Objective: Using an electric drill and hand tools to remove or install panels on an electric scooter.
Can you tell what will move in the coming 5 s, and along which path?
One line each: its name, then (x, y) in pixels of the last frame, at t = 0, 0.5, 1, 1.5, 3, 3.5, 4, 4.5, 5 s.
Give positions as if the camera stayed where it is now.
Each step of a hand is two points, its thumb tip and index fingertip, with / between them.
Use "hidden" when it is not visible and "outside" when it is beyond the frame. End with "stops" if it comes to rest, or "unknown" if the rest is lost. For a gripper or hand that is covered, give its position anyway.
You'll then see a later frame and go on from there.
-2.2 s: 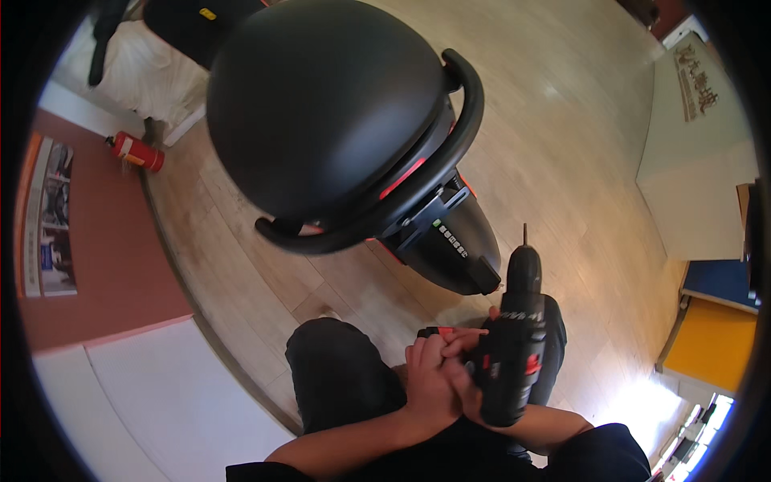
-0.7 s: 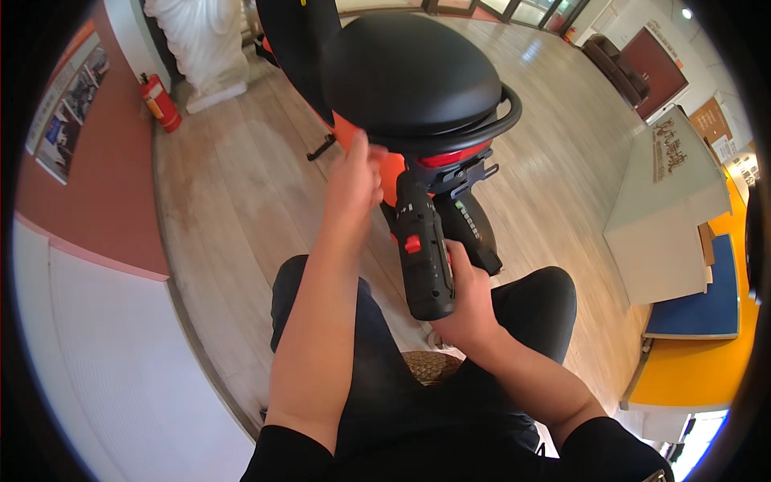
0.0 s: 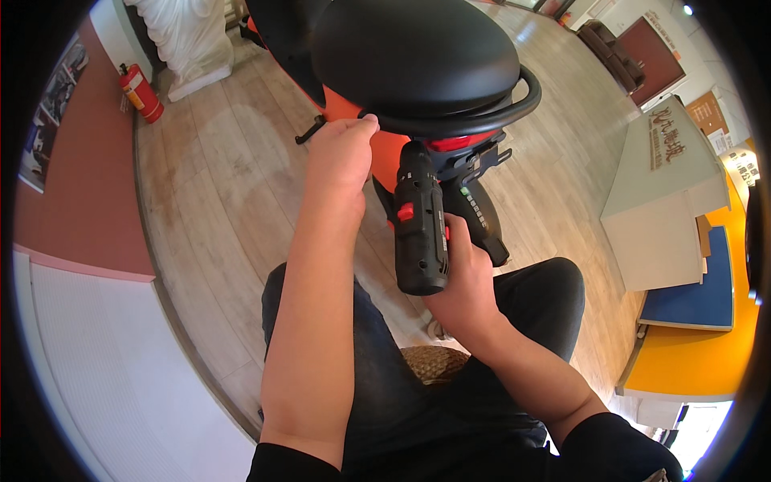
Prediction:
black and red cordless drill: (419, 222) (423, 219) (424, 219) (418, 218) (383, 216) (382, 216) (383, 219) (385, 222) (474, 263)
left hand: (376, 117)/(375, 129) (371, 114)/(373, 130) (370, 113)/(372, 129) (374, 115)/(373, 133) (381, 139)/(385, 163) (379, 132)/(385, 150) (390, 136)/(401, 137) (409, 133)/(412, 138) (416, 139)/(411, 144)
right hand: (418, 261)/(437, 218) (417, 259)/(441, 218) (417, 259)/(441, 220) (386, 259)/(408, 229) (369, 266)/(409, 235) (371, 263)/(409, 237) (374, 264)/(412, 238) (376, 268)/(412, 232) (457, 301)/(482, 260)

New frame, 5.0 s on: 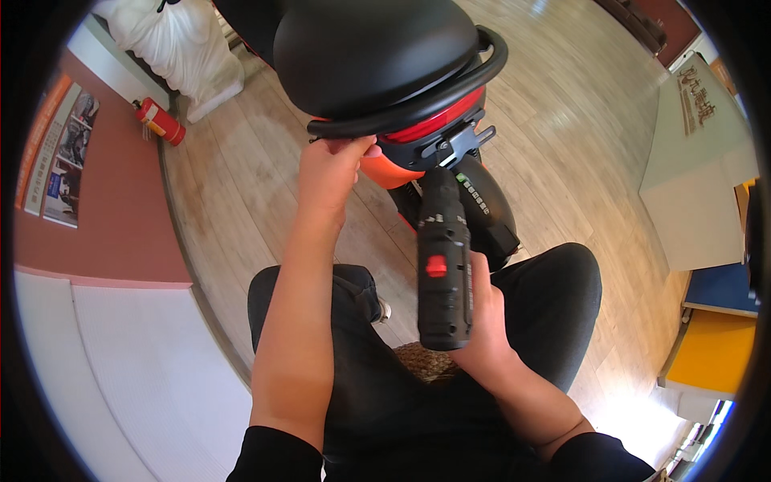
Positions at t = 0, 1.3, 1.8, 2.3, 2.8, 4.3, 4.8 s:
black and red cordless drill: (443, 263) (453, 269) (448, 269) (448, 269) (449, 269) (429, 247) (426, 242)
left hand: (374, 137)/(375, 141) (367, 129)/(361, 131) (360, 133)/(360, 139) (363, 130)/(356, 134) (360, 131)/(354, 136) (362, 142)/(363, 153) (393, 134)/(377, 116)
right hand: (428, 304)/(450, 259) (443, 308)/(464, 265) (439, 307)/(461, 265) (439, 308)/(460, 268) (440, 309)/(461, 267) (435, 284)/(441, 244) (430, 281)/(439, 239)

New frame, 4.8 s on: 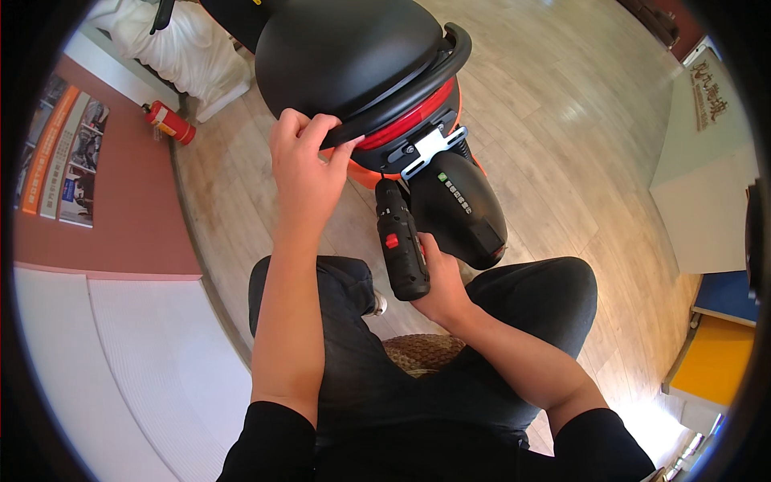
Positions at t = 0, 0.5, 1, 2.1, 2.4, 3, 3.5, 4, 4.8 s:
black and red cordless drill: (400, 241) (400, 240) (404, 235) (416, 234) (415, 231) (420, 228) (405, 233) stops
right hand: (404, 279)/(412, 239) (403, 277)/(412, 236) (405, 271)/(413, 234) (401, 270)/(412, 245) (403, 266)/(412, 241) (397, 266)/(405, 248) (379, 269)/(393, 244) (383, 260)/(386, 254) (379, 264)/(388, 260)

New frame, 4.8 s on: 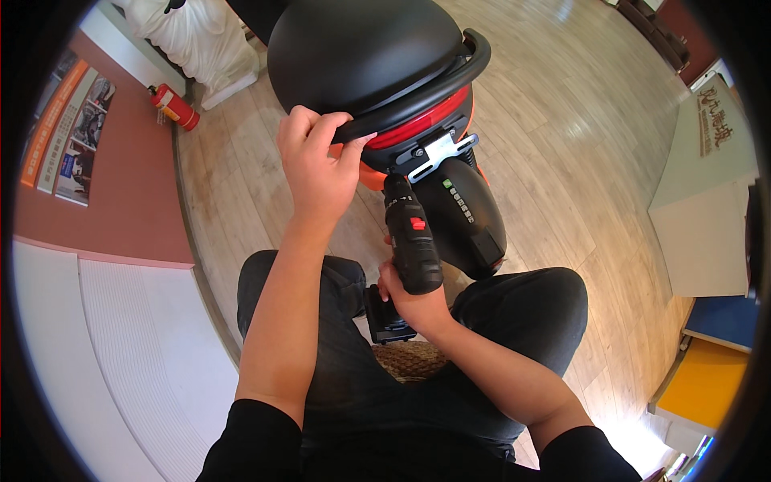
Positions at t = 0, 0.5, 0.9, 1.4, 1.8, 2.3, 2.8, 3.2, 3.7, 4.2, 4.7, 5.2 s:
black and red cordless drill: (411, 235) (413, 235) (412, 236) (414, 238) (414, 240) (415, 244) (429, 277) (517, 252) (571, 229) (568, 228) (560, 224) (545, 222)
left hand: (364, 135)/(350, 122) (364, 135)/(350, 121) (365, 136)/(350, 122) (364, 131)/(348, 120) (362, 132)/(348, 120) (362, 133)/(347, 120) (345, 162)/(327, 159) (390, 176)/(380, 171) (390, 172)/(380, 174) stops
right hand: (377, 267)/(387, 264) (381, 265)/(388, 267) (381, 266)/(388, 264) (387, 266)/(390, 258) (388, 269)/(391, 260) (392, 272)/(394, 264) (406, 310)/(414, 285) (474, 280)/(480, 250) (529, 244)/(533, 222) (524, 245)/(530, 219) (518, 243)/(523, 221) (507, 249)/(508, 227)

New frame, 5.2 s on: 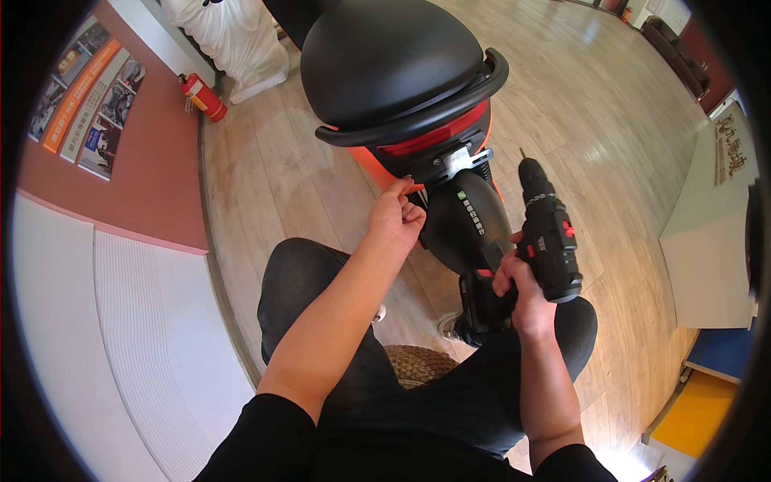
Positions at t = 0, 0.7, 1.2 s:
black and red cordless drill: (548, 236) (538, 229) (531, 229)
left hand: (406, 179)/(398, 186) (406, 132)/(381, 129) (384, 138)/(359, 130)

